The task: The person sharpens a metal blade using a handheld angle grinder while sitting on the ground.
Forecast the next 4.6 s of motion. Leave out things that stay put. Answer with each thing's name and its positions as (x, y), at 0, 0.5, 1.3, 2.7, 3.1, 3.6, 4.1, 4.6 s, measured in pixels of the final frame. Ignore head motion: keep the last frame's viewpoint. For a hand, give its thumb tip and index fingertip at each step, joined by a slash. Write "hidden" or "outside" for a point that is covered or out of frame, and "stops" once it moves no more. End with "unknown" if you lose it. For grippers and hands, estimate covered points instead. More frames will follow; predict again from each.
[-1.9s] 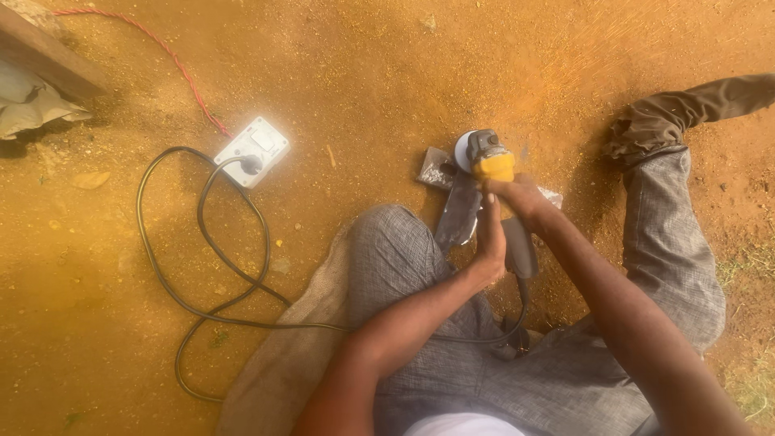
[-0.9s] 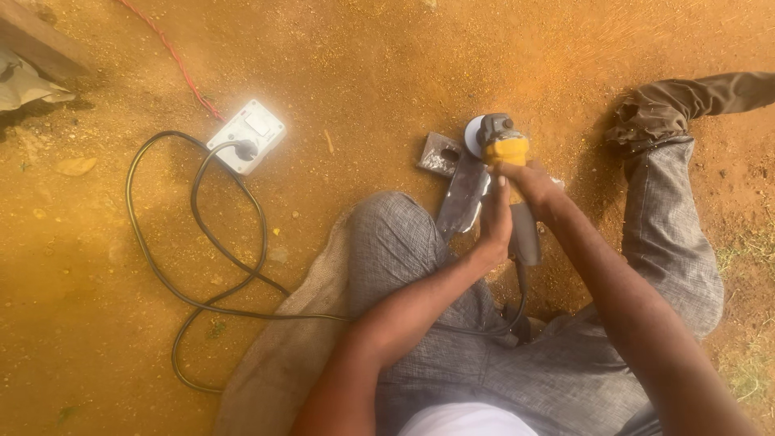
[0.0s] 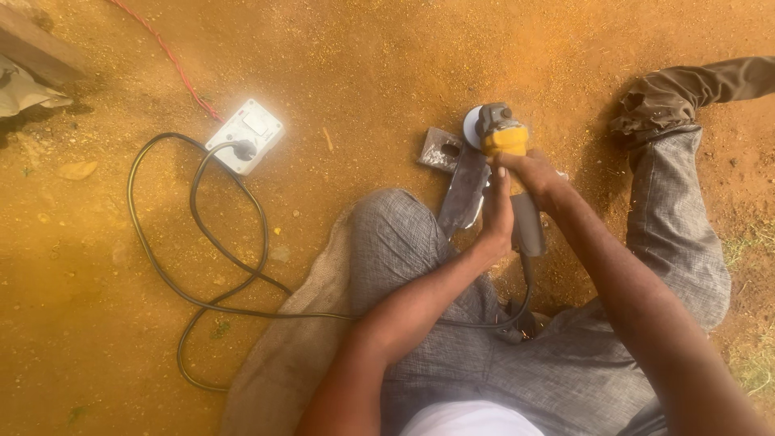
yellow and black angle grinder: (513, 170) (514, 173) (528, 197) (536, 182) (519, 166) (521, 175) (512, 166) (528, 187)
left hand: (500, 173)/(503, 168) (501, 174)/(510, 174) (516, 193)/(516, 185) (525, 177)/(521, 183) (509, 163)/(507, 159) (513, 172)/(509, 171) (504, 164)/(498, 164) (521, 180)/(512, 183)
right hand: (496, 162)/(495, 165) (497, 164)/(494, 162) (509, 186)/(504, 177) (521, 170)/(515, 165) (503, 159)/(500, 155) (508, 166)/(500, 159) (495, 158)/(491, 155) (511, 175)/(501, 170)

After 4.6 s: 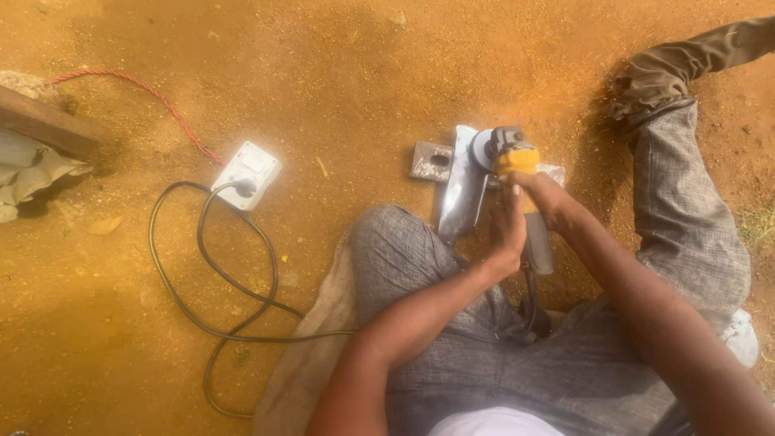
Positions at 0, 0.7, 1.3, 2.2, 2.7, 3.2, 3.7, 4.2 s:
yellow and black angle grinder: (524, 189) (560, 196) (654, 186) (640, 188) (547, 188) (535, 189) (541, 194) (551, 202)
wide polished metal blade: (463, 182) (465, 185) (469, 171) (485, 182) (475, 183) stops
left hand: (514, 183)/(511, 187) (504, 202)/(495, 211) (438, 224)/(435, 215) (451, 213)/(447, 213) (540, 194)/(526, 186) (531, 193)/(530, 213) (541, 199)/(533, 213) (547, 201)/(539, 203)
right hand: (505, 179)/(497, 175) (553, 192)/(542, 178) (658, 175)/(649, 159) (641, 179)/(630, 160) (543, 176)/(538, 172) (521, 174)/(520, 173) (528, 179)/(524, 179) (540, 186)/(533, 189)

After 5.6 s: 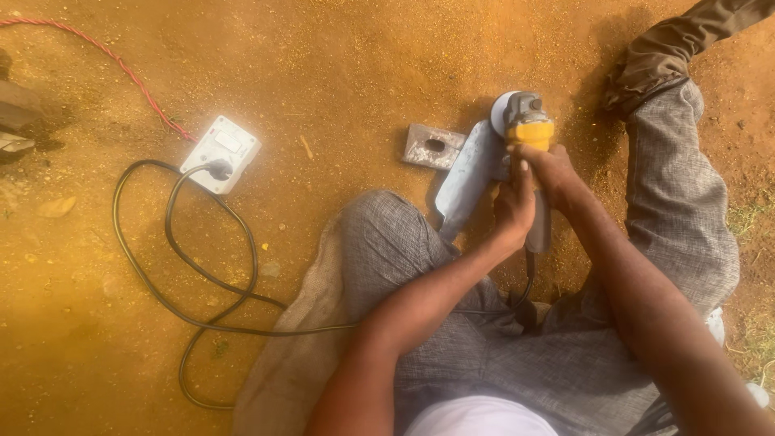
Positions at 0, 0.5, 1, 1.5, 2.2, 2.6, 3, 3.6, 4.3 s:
yellow and black angle grinder: (532, 162) (526, 165) (524, 168) (516, 178) (512, 200) (501, 207) (501, 218) (506, 207) (509, 193)
left hand: (525, 166)/(518, 168) (519, 170)/(512, 153) (510, 175)/(513, 166) (500, 185)/(522, 183) (496, 202)/(516, 199) (495, 206)/(512, 204) (492, 206)/(507, 205) (491, 208)/(506, 208) (499, 200)/(513, 202)
right hand: (517, 151)/(516, 153) (510, 157)/(513, 161) (505, 161)/(509, 159) (496, 177)/(501, 179) (491, 201)/(497, 197) (484, 205)/(491, 202) (483, 219)/(490, 209) (485, 209)/(495, 202) (489, 197)/(499, 194)

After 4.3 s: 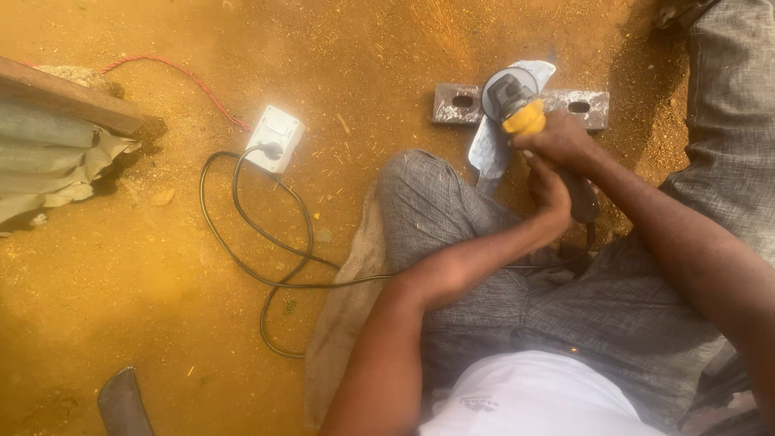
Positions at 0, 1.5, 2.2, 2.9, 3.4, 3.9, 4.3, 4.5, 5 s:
yellow and black angle grinder: (540, 142) (552, 105) (553, 100) (550, 99) (566, 94) (564, 98) (565, 100) (554, 101) (565, 100)
left hand: (530, 150)/(549, 152) (540, 119)/(552, 135) (539, 111)/(540, 119) (532, 109)/(540, 116) (546, 103)/(543, 105) (551, 103)/(564, 126) (555, 108)/(559, 126) (544, 116)/(532, 100) (551, 110)/(555, 128)
right hand: (516, 148)/(529, 144) (527, 106)/(535, 107) (528, 99)/(535, 95) (528, 97)/(536, 96) (539, 89)/(544, 90) (540, 88)/(541, 86) (542, 93)/(547, 94) (534, 94)/(540, 94) (545, 91)/(548, 93)

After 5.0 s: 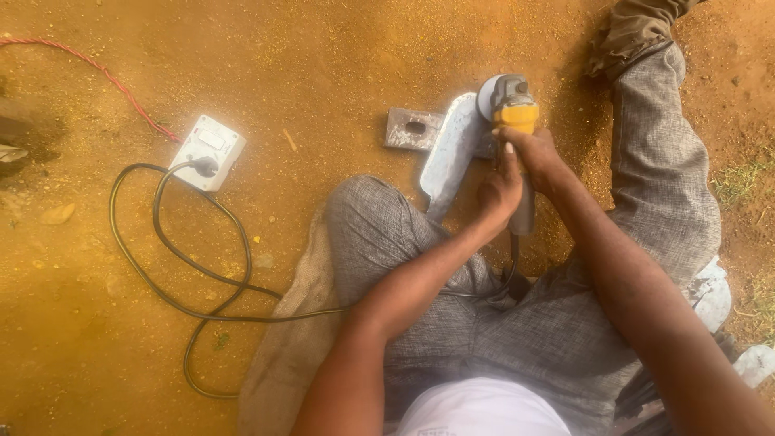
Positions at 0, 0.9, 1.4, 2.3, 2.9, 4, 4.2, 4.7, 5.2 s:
yellow and black angle grinder: (518, 145) (582, 137) (639, 145) (519, 138) (518, 122) (477, 136) (506, 122) (490, 133) (501, 128)
wide polished metal blade: (452, 150) (451, 144) (466, 129) (454, 97) (450, 94) (458, 89) (447, 92) stops
left hand: (506, 153)/(508, 168) (471, 163)/(446, 182) (427, 170)/(412, 179) (391, 126)/(387, 122) (390, 126)/(380, 125) (386, 127)/(382, 123) (386, 128)/(383, 121) (389, 131)/(378, 124) (383, 126)/(381, 126)
right hand: (501, 136)/(504, 136) (578, 123)/(568, 117) (653, 128)/(633, 106) (515, 118)/(511, 117) (510, 102)/(504, 100) (466, 122)/(462, 119) (495, 103)/(490, 107) (476, 116)/(475, 116) (493, 110)/(490, 109)

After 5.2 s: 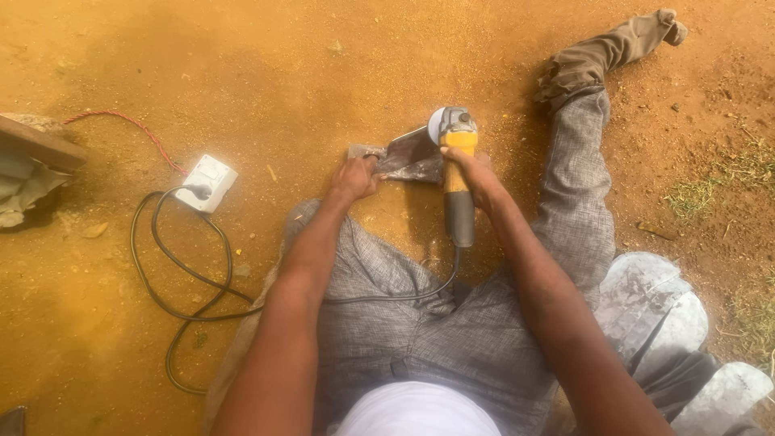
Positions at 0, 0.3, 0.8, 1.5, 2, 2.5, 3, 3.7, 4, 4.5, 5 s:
yellow and black angle grinder: (457, 170) (474, 158) (488, 160) (486, 158) (479, 158) (477, 157) (475, 160) (461, 165) (462, 162) (434, 178) (480, 158)
right hand: (443, 155)/(449, 155) (466, 135)/(466, 139) (487, 133)/(477, 140) (476, 138)/(479, 142) (472, 137)/(475, 139) (471, 137)/(472, 139) (465, 140)/(469, 142) (448, 149)/(455, 151) (448, 147)/(459, 150) (418, 166)/(424, 165) (471, 137)/(472, 142)

